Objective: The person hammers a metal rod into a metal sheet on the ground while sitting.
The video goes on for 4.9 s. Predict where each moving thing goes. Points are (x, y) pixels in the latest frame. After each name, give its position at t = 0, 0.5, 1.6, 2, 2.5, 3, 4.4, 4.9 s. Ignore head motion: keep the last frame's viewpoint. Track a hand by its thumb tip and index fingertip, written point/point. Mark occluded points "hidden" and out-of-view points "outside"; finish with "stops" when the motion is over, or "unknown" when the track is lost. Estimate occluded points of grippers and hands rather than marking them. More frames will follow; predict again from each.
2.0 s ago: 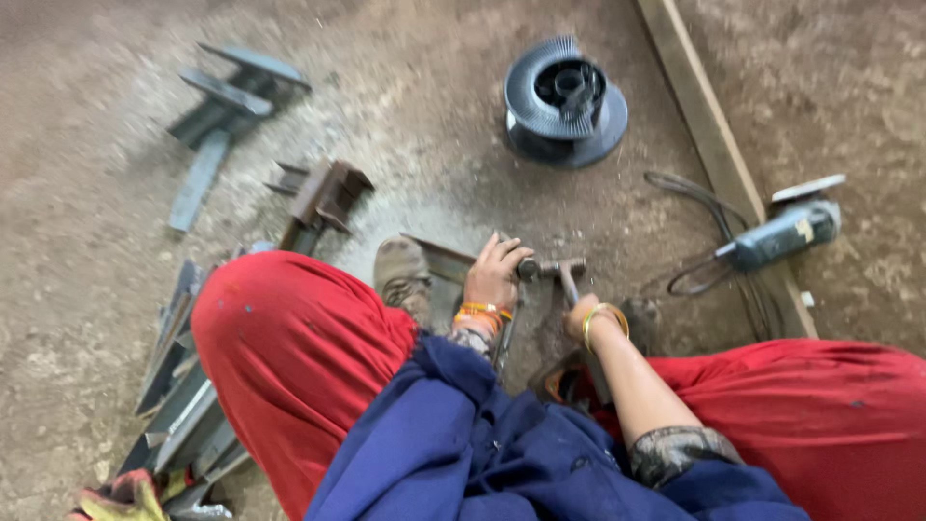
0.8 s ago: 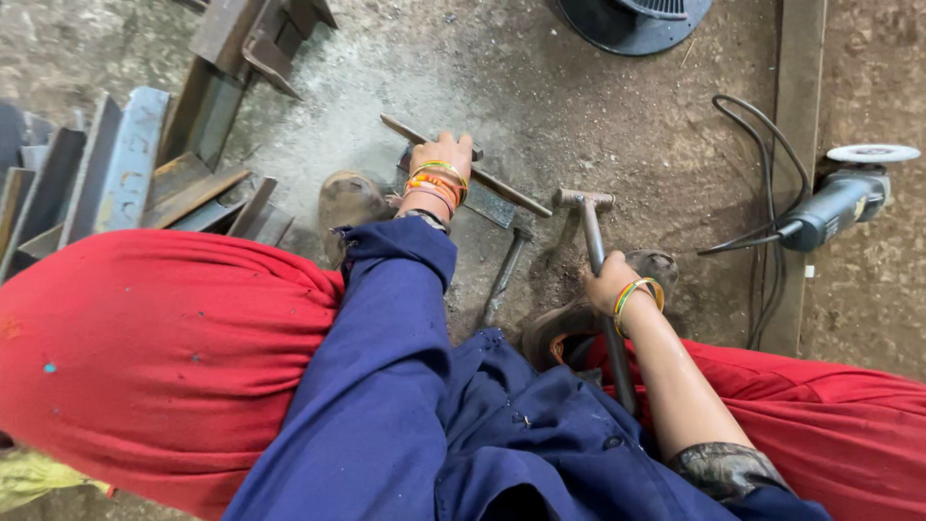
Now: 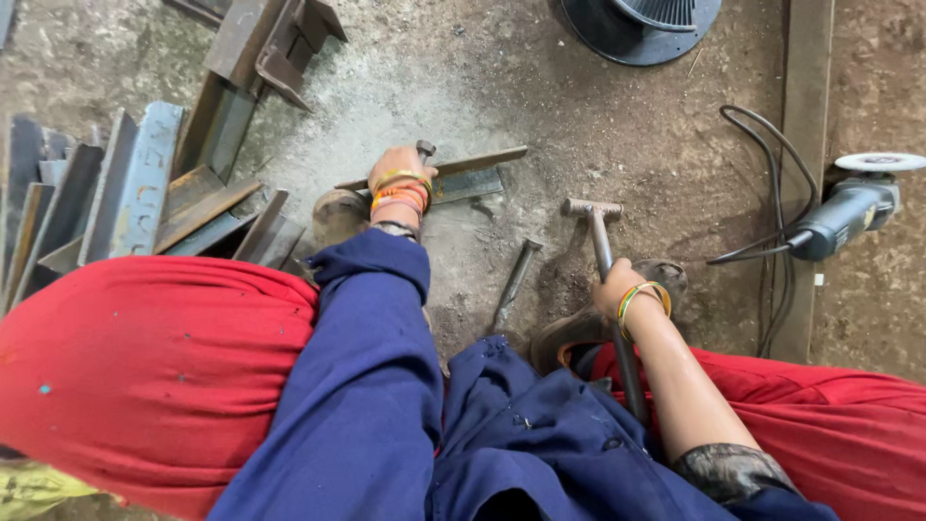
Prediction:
metal-handled hammer: (605, 268) (602, 275) (594, 283) (592, 274) (583, 279) (580, 282) (646, 149) (664, 146)
fluted steel rod (drill bit): (421, 156) (500, 224) (475, 172) (475, 152) (528, 164) (514, 142) (520, 127) (529, 127)
short steel angle piece: (437, 177) (444, 171) (444, 171) (444, 171) (479, 153) (504, 145) stops
left hand: (435, 172)/(415, 168) (520, 215)/(506, 214) (460, 157)/(460, 162) (455, 139)/(449, 140) (535, 155)/(529, 138) (509, 130)/(498, 131) (539, 134)/(528, 125) (542, 139)/(528, 133)
right hand: (594, 283)/(620, 278) (595, 291)/(603, 292) (587, 263)/(586, 268) (582, 267)/(581, 272) (570, 275)/(573, 282) (570, 273)/(574, 283) (634, 199)/(666, 167) (654, 185)/(676, 160)

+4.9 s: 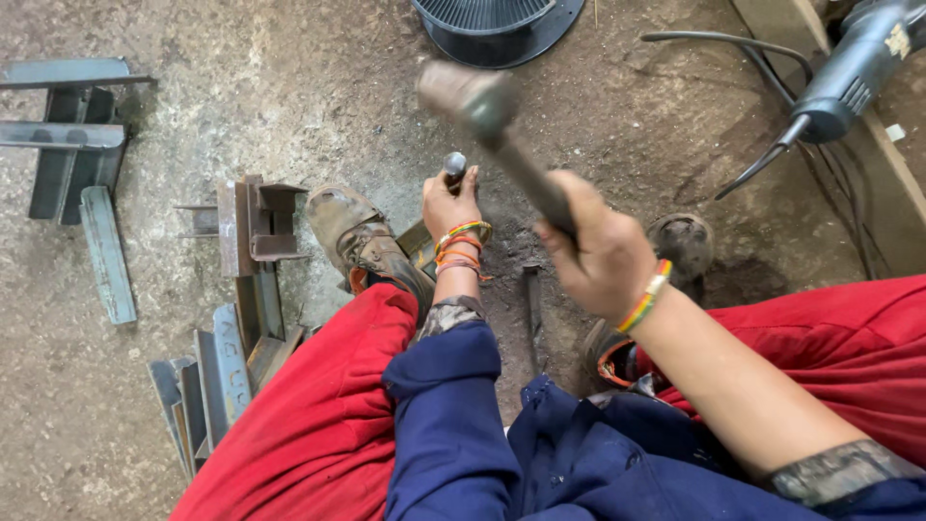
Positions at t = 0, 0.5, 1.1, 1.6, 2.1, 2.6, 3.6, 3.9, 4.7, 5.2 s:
metal-handled hammer: (530, 178) (551, 149) (564, 159) (551, 155) (549, 150) (552, 145) (535, 177) (512, 202) (549, 170) (554, 172)
fluted steel rod (drill bit): (454, 171) (440, 193) (450, 172) (452, 170) (450, 164) (448, 170) (445, 179) (448, 183) (440, 192) (444, 208)
left hand: (472, 172)/(458, 174) (451, 181)/(442, 181) (467, 170)/(456, 168) (470, 170)/(458, 175) (470, 166)/(456, 172) (468, 172)/(455, 169) (466, 171)/(453, 166) (464, 179)/(453, 180) (456, 191)/(444, 188) (463, 192)/(455, 187)
right hand: (543, 223)/(553, 179) (559, 206)/(567, 167) (567, 218)/(582, 169) (565, 212)/(573, 167) (562, 213)/(572, 170) (562, 209)/(571, 172) (556, 222)/(561, 191) (537, 239)/(546, 206) (564, 213)/(576, 195) (564, 214)/(577, 194)

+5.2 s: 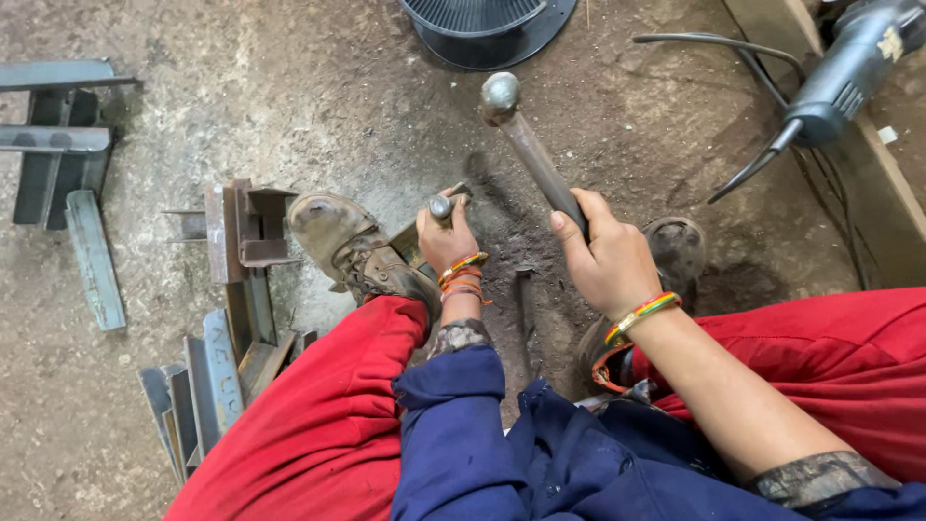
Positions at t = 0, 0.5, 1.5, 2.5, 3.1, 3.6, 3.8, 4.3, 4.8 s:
metal-handled hammer: (546, 174) (553, 178) (568, 174) (534, 192) (557, 175) (546, 176) (512, 212) stops
fluted steel rod (drill bit): (441, 211) (452, 201) (444, 213) (437, 190) (442, 188) (449, 182) (452, 192) (451, 188) (447, 186)
left hand: (460, 195)/(452, 190) (469, 190)/(457, 184) (459, 197)/(448, 192) (453, 186)/(442, 186) (461, 182)/(449, 177) stops
right hand: (556, 215)/(570, 195) (563, 227)/(571, 196) (571, 216)/(578, 203) (548, 231)/(559, 213) (564, 228)/(574, 197) (561, 234)/(571, 207) (533, 242)/(547, 218) (529, 236)/(545, 216) (524, 236)/(545, 219)

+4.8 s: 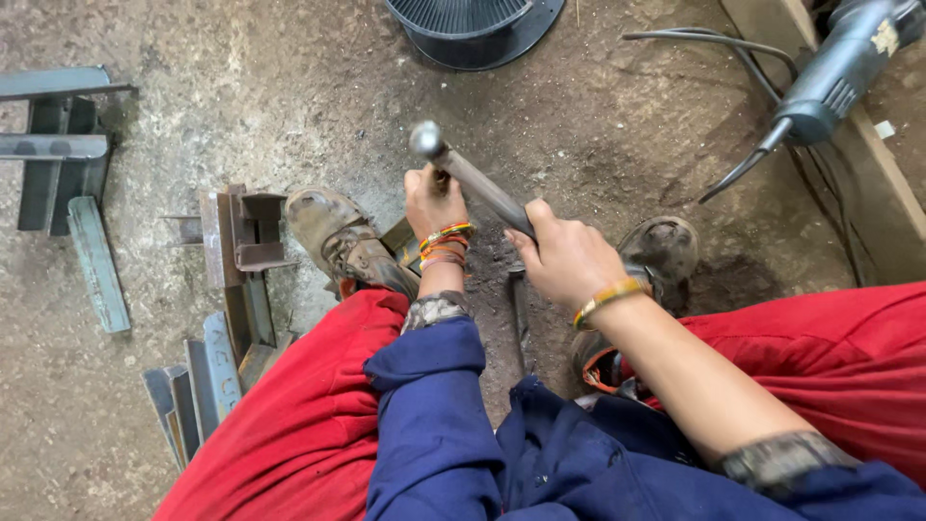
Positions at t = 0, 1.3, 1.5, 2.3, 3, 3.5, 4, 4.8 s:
metal-handled hammer: (498, 201) (518, 149) (489, 179) (520, 165) (531, 177) (548, 183) (577, 146) (546, 171)
fluted steel rod (drill bit): (438, 179) (436, 155) (442, 160) (452, 151) (458, 155) (460, 154) (434, 176) (439, 176)
right hand: (512, 229)/(533, 212) (528, 211)/(540, 195) (509, 215)/(529, 201) (530, 217)/(542, 211) (536, 218)/(555, 218) (542, 222)/(556, 226) (568, 185)/(572, 205) (543, 222)/(553, 223)

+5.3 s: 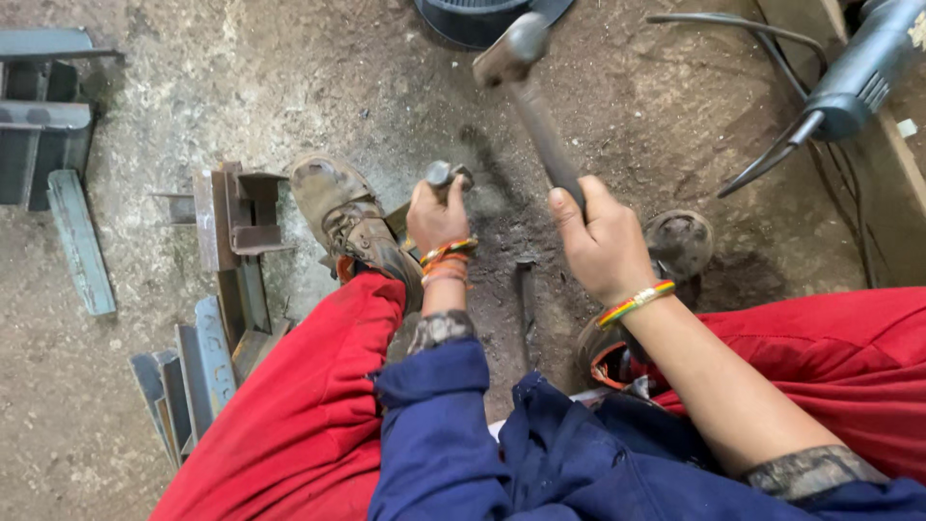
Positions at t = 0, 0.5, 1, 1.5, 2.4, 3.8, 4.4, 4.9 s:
metal-handled hammer: (550, 148) (546, 158) (552, 147) (534, 194) (513, 194) (580, 229) (621, 267) (596, 242)
fluted steel rod (drill bit): (441, 178) (443, 167) (440, 184) (440, 175) (445, 187) (394, 219) (619, 245) (604, 192)
left hand: (458, 178)/(446, 176) (460, 166)/(449, 167) (455, 182)/(445, 180) (456, 175)/(443, 173) (459, 178)/(446, 171) (386, 212)/(381, 220) (620, 348)/(601, 319) (605, 377)/(579, 349)
right hand: (555, 196)/(569, 206) (552, 213)/(567, 218) (559, 194)/(575, 207) (542, 238)/(557, 226) (531, 222)/(554, 228) (574, 237)/(589, 222) (596, 214)/(588, 229) (596, 242)/(616, 224)

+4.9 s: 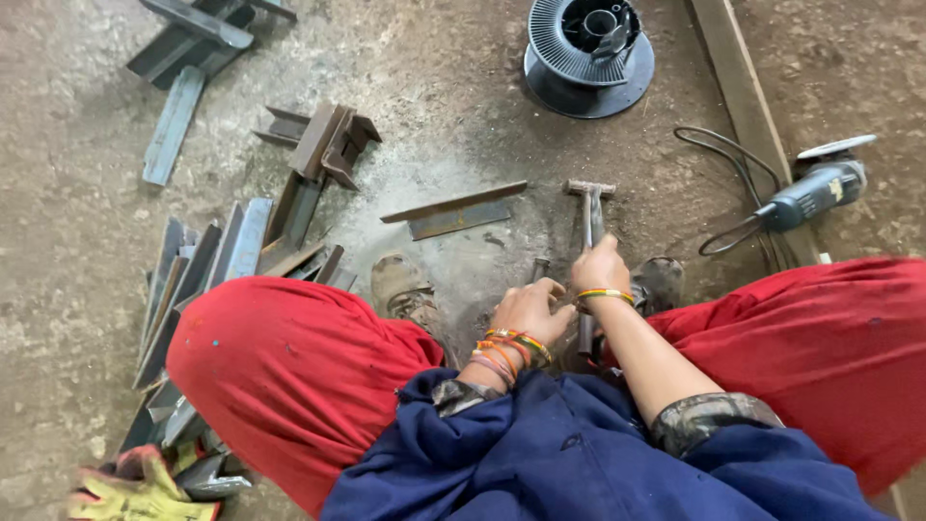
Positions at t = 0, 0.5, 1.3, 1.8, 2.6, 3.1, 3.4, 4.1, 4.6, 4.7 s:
metal-handled hammer: (587, 246) (598, 217) stops
fluted steel rod (drill bit): (598, 232) (574, 257) (585, 222) (568, 213) (565, 218) (539, 210) (526, 196) (526, 186) (535, 198) (524, 189)
short steel angle piece: (456, 211) (456, 211) (486, 206) (502, 185) (536, 214) (537, 214) (530, 220) stops
left hand: (573, 309)/(558, 295) (535, 250)/(520, 244) (482, 207)/(480, 209) (507, 206)/(491, 206) (561, 260)/(556, 256) (549, 286)/(555, 259) (556, 272)/(555, 257) (546, 291)/(555, 260) (560, 299)/(555, 271) (557, 296)/(553, 262)
right hand: (579, 262)/(596, 260) (577, 265)/(594, 268) (604, 239)/(609, 220) (585, 229)/(589, 209) (575, 233)/(578, 210) (547, 224)/(544, 199) (537, 221)/(532, 190) (534, 210)/(525, 186) (537, 232)/(531, 203) (534, 220)/(528, 192)

